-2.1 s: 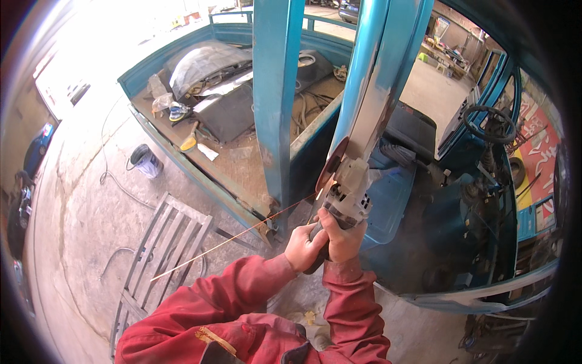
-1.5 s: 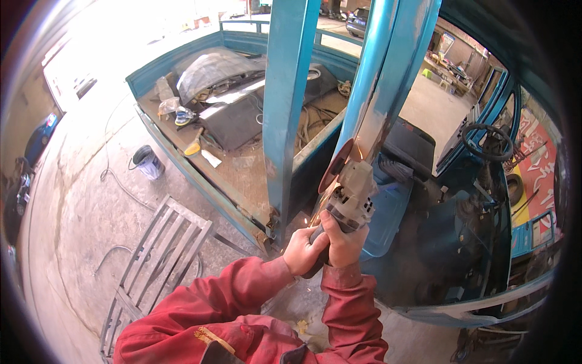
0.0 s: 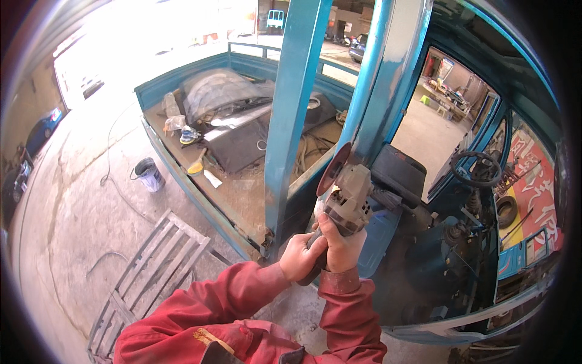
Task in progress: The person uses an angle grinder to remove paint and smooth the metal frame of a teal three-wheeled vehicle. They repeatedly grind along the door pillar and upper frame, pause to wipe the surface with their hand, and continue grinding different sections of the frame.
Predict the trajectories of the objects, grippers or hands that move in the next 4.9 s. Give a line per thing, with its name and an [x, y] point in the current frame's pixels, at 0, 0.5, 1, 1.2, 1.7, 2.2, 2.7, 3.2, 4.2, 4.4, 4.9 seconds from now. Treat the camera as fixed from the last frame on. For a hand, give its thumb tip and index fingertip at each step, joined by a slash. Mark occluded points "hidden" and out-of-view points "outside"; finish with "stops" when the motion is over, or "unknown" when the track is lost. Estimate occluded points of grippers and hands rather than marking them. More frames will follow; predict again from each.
angle grinder with red disc: [346, 202] [350, 194] [356, 191] [361, 242] [340, 306] [315, 330] [299, 340] [299, 347] [296, 357] stops
left hand: [326, 238]/[327, 245] [329, 232]/[331, 240] [333, 229]/[335, 237] [336, 266]/[333, 268] [313, 330]/[312, 318] [262, 337]/[286, 328] [251, 340]/[272, 334] [251, 344]/[281, 331] [331, 263]/[333, 243] [323, 270]/[327, 250] [296, 297]/[305, 273]
right hand: [320, 219]/[331, 205] [323, 210]/[332, 199] [329, 206]/[339, 193] [336, 244]/[346, 234] [332, 301]/[338, 299] [317, 321]/[319, 324] [304, 332]/[303, 335] [301, 340]/[299, 342] [304, 349]/[299, 353] stops

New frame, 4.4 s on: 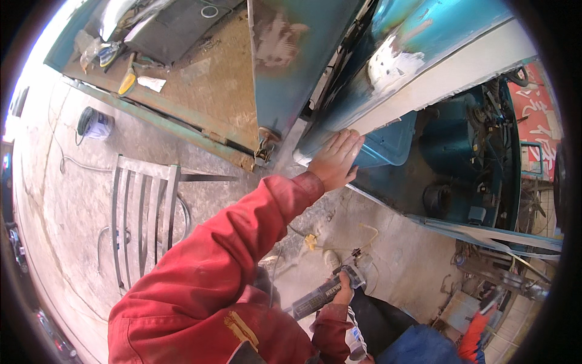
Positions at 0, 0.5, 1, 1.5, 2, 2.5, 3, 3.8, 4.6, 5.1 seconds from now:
angle grinder with red disc: [335, 286] [337, 281] [344, 255] [380, 251] [403, 234] [424, 237] [425, 245] [442, 238] [425, 218] [462, 143]
left hand: [355, 168]/[359, 137] [319, 207]/[323, 170] [303, 301]/[314, 263] [322, 321]/[344, 248] [346, 311]/[358, 242] [346, 283]/[364, 222] [341, 271]/[371, 214] [352, 294]/[392, 292] [302, 296]/[349, 317] [359, 289]/[365, 249]
right hand: [344, 272]/[338, 275] [339, 272]/[338, 271] [348, 252]/[349, 245] [376, 255]/[369, 240] [388, 253]/[381, 237] [410, 235]/[408, 217] [413, 232]/[413, 214] [430, 271]/[431, 236] [385, 314]/[396, 231] [439, 294]/[467, 203]

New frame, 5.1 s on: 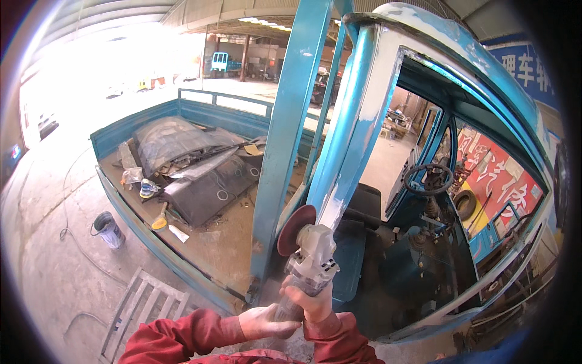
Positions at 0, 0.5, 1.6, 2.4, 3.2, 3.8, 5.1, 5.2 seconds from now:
angle grinder with red disc: [309, 264] [334, 226] [362, 157] [352, 198] [320, 295] [282, 363] outside hidden
left hand: [292, 331]/[297, 320] [313, 290]/[297, 240] [356, 223]/[351, 210] [348, 253]/[335, 216] [310, 343]/[318, 321] outside/[265, 359] unknown
right hand: [290, 290]/[294, 272] [311, 255]/[316, 235] [345, 183]/[341, 155] [335, 223]/[336, 199] [297, 292]/[295, 286] [241, 332]/[240, 327] unknown

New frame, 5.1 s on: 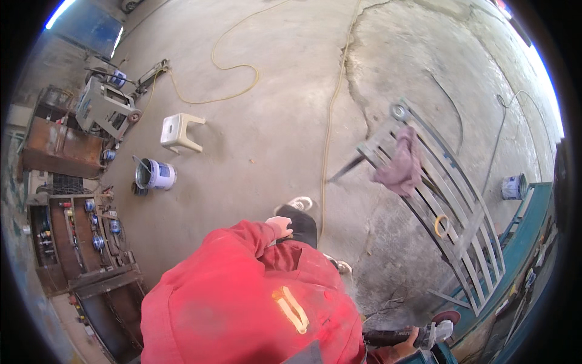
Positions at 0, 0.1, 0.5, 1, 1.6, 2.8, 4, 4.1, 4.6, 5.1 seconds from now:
angle grinder with red disc: [414, 336] [403, 328] [362, 291] [298, 227] [253, 218] [264, 314] [330, 323] [334, 322] [335, 329] [340, 342]
cream plastic stool: [181, 132] [181, 132] [181, 132] [181, 132] [182, 134] [356, 272] [410, 321] stops
left hand: [292, 229]/[290, 223] [274, 215]/[271, 210] [216, 199]/[214, 195] [182, 156]/[178, 152] [182, 137]/[167, 133] [345, 264]/[362, 240] [393, 323]/[410, 316] [391, 321]/[407, 316] [393, 311]/[401, 307] [433, 284]/[440, 279]
right hand: [417, 329]/[421, 327] [407, 321]/[412, 319] [356, 281]/[364, 281] [270, 224]/[283, 228] [240, 218]/[248, 221] [260, 304]/[264, 312] [341, 317]/[332, 318] [345, 317]/[336, 317] [346, 322]/[338, 325] [349, 336]/[339, 338]

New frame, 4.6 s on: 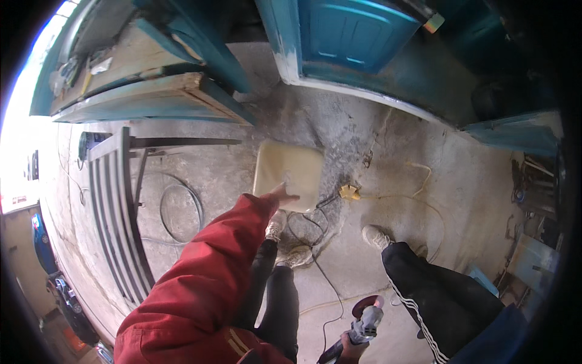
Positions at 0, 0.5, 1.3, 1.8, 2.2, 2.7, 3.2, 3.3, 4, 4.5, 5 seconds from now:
angle grinder with red disc: [362, 330] [376, 321] [421, 305] [555, 218] hidden hidden hidden hidden hidden hidden hidden
left hand: [299, 201]/[288, 179] [210, 233]/[200, 213] [214, 217]/[201, 186] unknown
right hand: [341, 335]/[356, 326] [357, 330]/[371, 321] [398, 312]/[414, 295] [548, 240]/[545, 207] unknown

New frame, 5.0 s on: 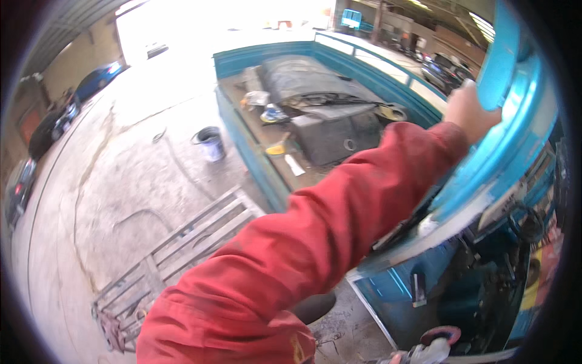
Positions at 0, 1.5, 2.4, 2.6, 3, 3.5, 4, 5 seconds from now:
angle grinder with red disc: [426, 353] outside [513, 303] [534, 261] [520, 236] [495, 250] [493, 251] [486, 296]
right hand: [400, 357]/[413, 361] outside [500, 306]/[506, 291] [527, 264]/[526, 251] [523, 230]/[520, 218] [498, 247]/[498, 231] [506, 267]/[499, 248] [501, 326]/[497, 315]

